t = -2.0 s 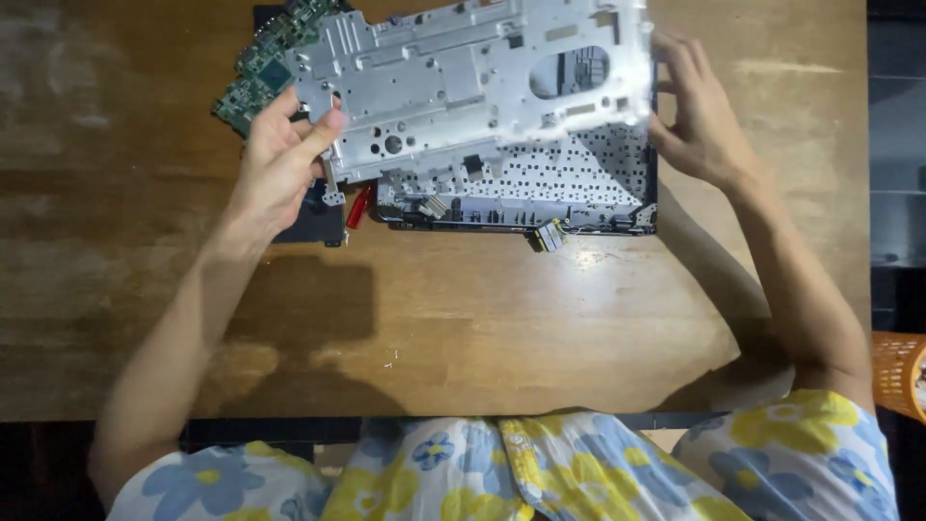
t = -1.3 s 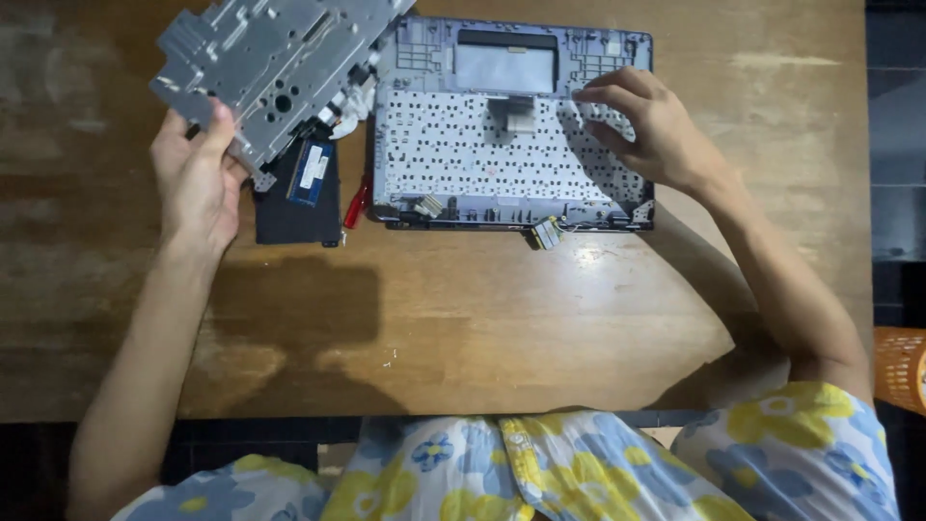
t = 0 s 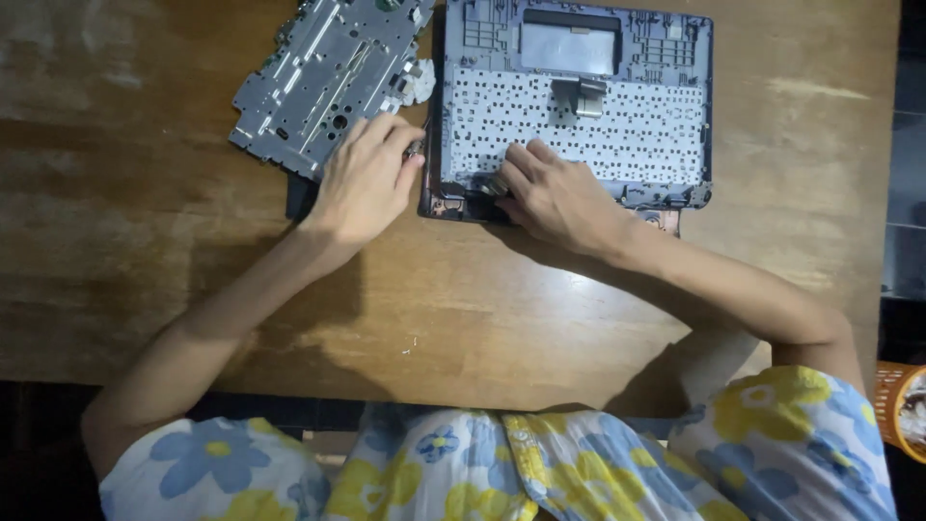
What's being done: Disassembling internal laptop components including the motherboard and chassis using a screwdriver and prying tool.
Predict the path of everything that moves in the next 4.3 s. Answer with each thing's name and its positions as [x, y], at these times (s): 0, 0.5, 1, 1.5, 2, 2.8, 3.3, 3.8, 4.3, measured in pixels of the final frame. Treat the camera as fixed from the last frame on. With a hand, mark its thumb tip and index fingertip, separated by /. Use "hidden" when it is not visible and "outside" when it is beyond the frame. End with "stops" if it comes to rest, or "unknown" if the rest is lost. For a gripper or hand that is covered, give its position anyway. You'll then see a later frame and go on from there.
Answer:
laptop top case with keyboard: [576, 104] [587, 113] [588, 118] stops
crumpled white tissue: [418, 82] [418, 82] [420, 83] [423, 98] [435, 108] [511, 121] [508, 127] [507, 167] [526, 133]
left hand: [415, 158]/[420, 142] [417, 167]/[400, 143] [364, 112]/[405, 72] [400, 116]/[405, 110] [422, 127]/[434, 119] [475, 104]/[488, 70] [353, 73]/[389, 43] [436, 157]/[445, 138] [426, 157]/[430, 130]
right hand: [502, 201]/[512, 182] [502, 208]/[506, 189] [521, 203]/[500, 185] [521, 205]/[506, 193] [509, 227]/[507, 187] [528, 117]/[501, 123] [503, 123]/[506, 115] [508, 171]/[489, 160] [534, 135]/[521, 121]

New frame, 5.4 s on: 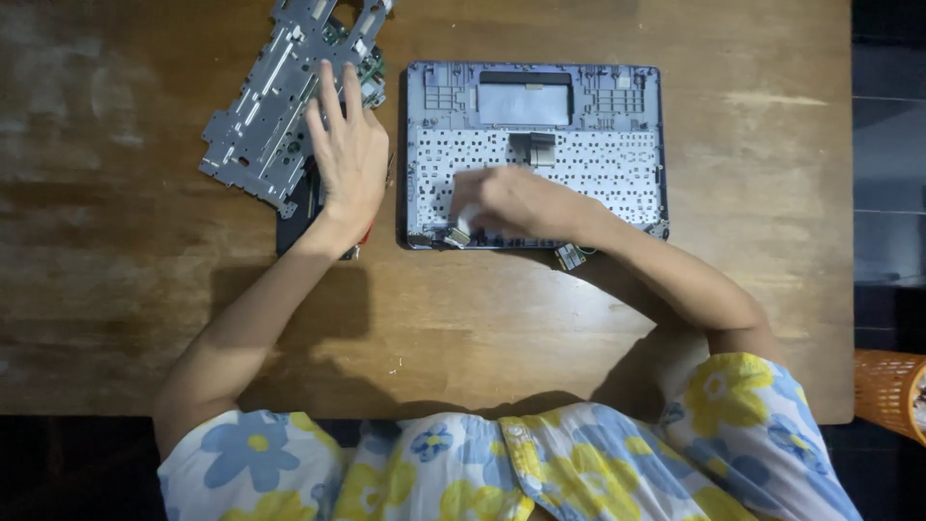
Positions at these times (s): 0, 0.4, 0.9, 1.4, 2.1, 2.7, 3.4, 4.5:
silver metal keyboard backing plate: [289, 98] [287, 96] [279, 97] [280, 91] [241, 72] stops
crumpled white tissue: [467, 216] [390, 140] [395, 123] [399, 139] [398, 138] [398, 137] hidden [389, 131]
thin black brush: hidden hidden hidden [384, 75] [384, 75] [443, 44] [430, 85] [430, 119]
left hand: [355, 135]/[360, 132] [365, 128]/[363, 122] [364, 119]/[366, 119] [355, 134]/[352, 132] [407, 102]/[390, 118] [405, 144]/[412, 114] [394, 132]/[407, 106] [404, 147]/[396, 87]
right hand: [476, 215]/[462, 225] [404, 139]/[392, 114] [411, 149]/[399, 148] [417, 165]/[387, 145] [418, 75]/[420, 72] [426, 67]/[421, 78] [418, 115]/[418, 127] [416, 149]/[413, 152]

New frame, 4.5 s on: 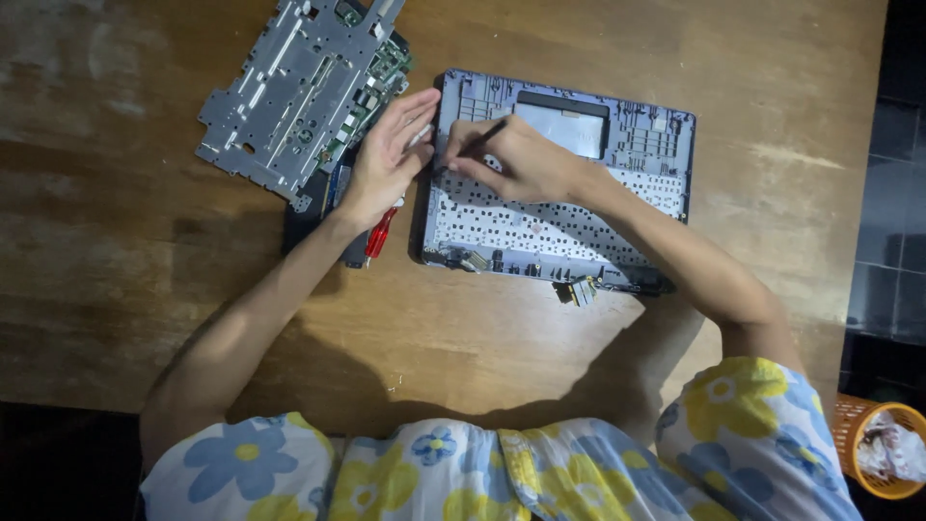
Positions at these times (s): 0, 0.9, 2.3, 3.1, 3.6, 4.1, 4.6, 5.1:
thin black brush: [473, 145] [467, 173] [476, 189] [472, 200] [470, 220] [475, 219] [469, 225] [456, 222]
left hand: [429, 156]/[432, 94] [430, 156]/[439, 104] [445, 158]/[442, 105] [444, 159]/[444, 112] stops
right hand: [449, 168]/[445, 170] [453, 184]/[446, 184] [454, 198]/[447, 201] [453, 217]/[444, 217] [448, 245]/[445, 248] [448, 238]/[445, 239] [448, 246]/[450, 248] [438, 247]/[438, 246]

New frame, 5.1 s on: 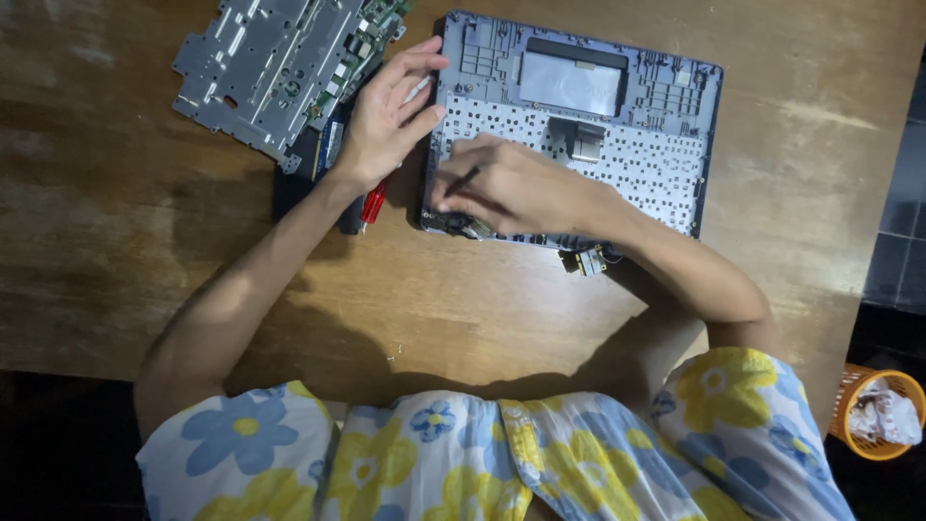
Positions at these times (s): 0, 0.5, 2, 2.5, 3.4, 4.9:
thin black brush: [457, 185] [455, 173] [485, 155] [473, 161] [475, 140] [462, 75]
left hand: [444, 113]/[447, 67] [443, 117]/[447, 68] [440, 118]/[448, 68] [439, 119]/[447, 67] [438, 119]/[447, 67] [427, 100]/[441, 56]
right hand: [438, 212]/[438, 211] [434, 200]/[438, 200] [461, 169]/[452, 169] [468, 161]/[445, 168] [471, 147]/[451, 150] [445, 106]/[447, 109]

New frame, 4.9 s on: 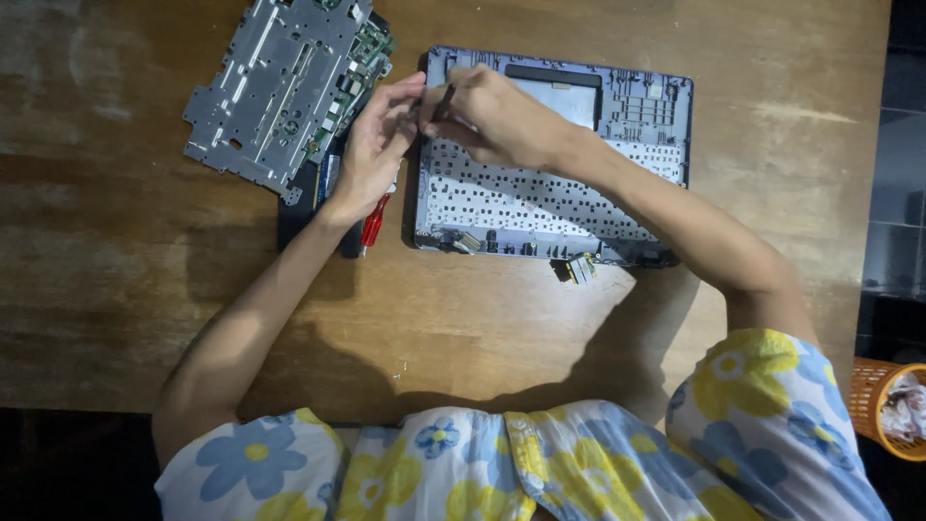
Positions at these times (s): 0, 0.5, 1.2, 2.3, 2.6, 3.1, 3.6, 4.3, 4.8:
thin black brush: [443, 104] [455, 71] [451, 76] [451, 36] [451, 31] [448, 19] [446, 17] [442, 22] [445, 47]
left hand: [415, 129]/[424, 89] [413, 130]/[421, 93] [430, 145]/[422, 93] [429, 146]/[402, 74] [430, 145]/[404, 74] [428, 146]/[405, 77] stops
right hand: [429, 133]/[431, 136] [451, 87]/[444, 90] [437, 103]/[439, 105] [431, 60]/[435, 64] [435, 53]/[437, 54] [437, 35]/[435, 42] [437, 37]/[439, 44] [440, 53]/[455, 63] [434, 77]/[444, 84]

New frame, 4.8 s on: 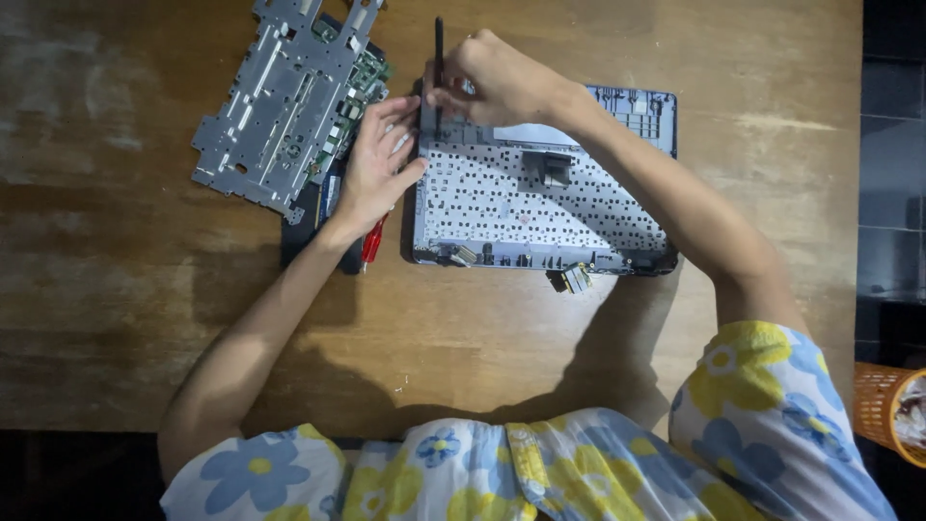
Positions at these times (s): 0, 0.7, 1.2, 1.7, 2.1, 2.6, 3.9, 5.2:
thin black brush: [438, 72] [443, 75] [445, 72] [458, 93] [478, 74] [497, 79] [551, 111] [505, 68]
right hand: [429, 100]/[438, 106] [454, 104]/[470, 126] [460, 96]/[474, 116] [450, 119]/[475, 132] [483, 91]/[491, 108] [493, 97]/[495, 106] [540, 124]/[572, 142] [491, 91]/[494, 101]

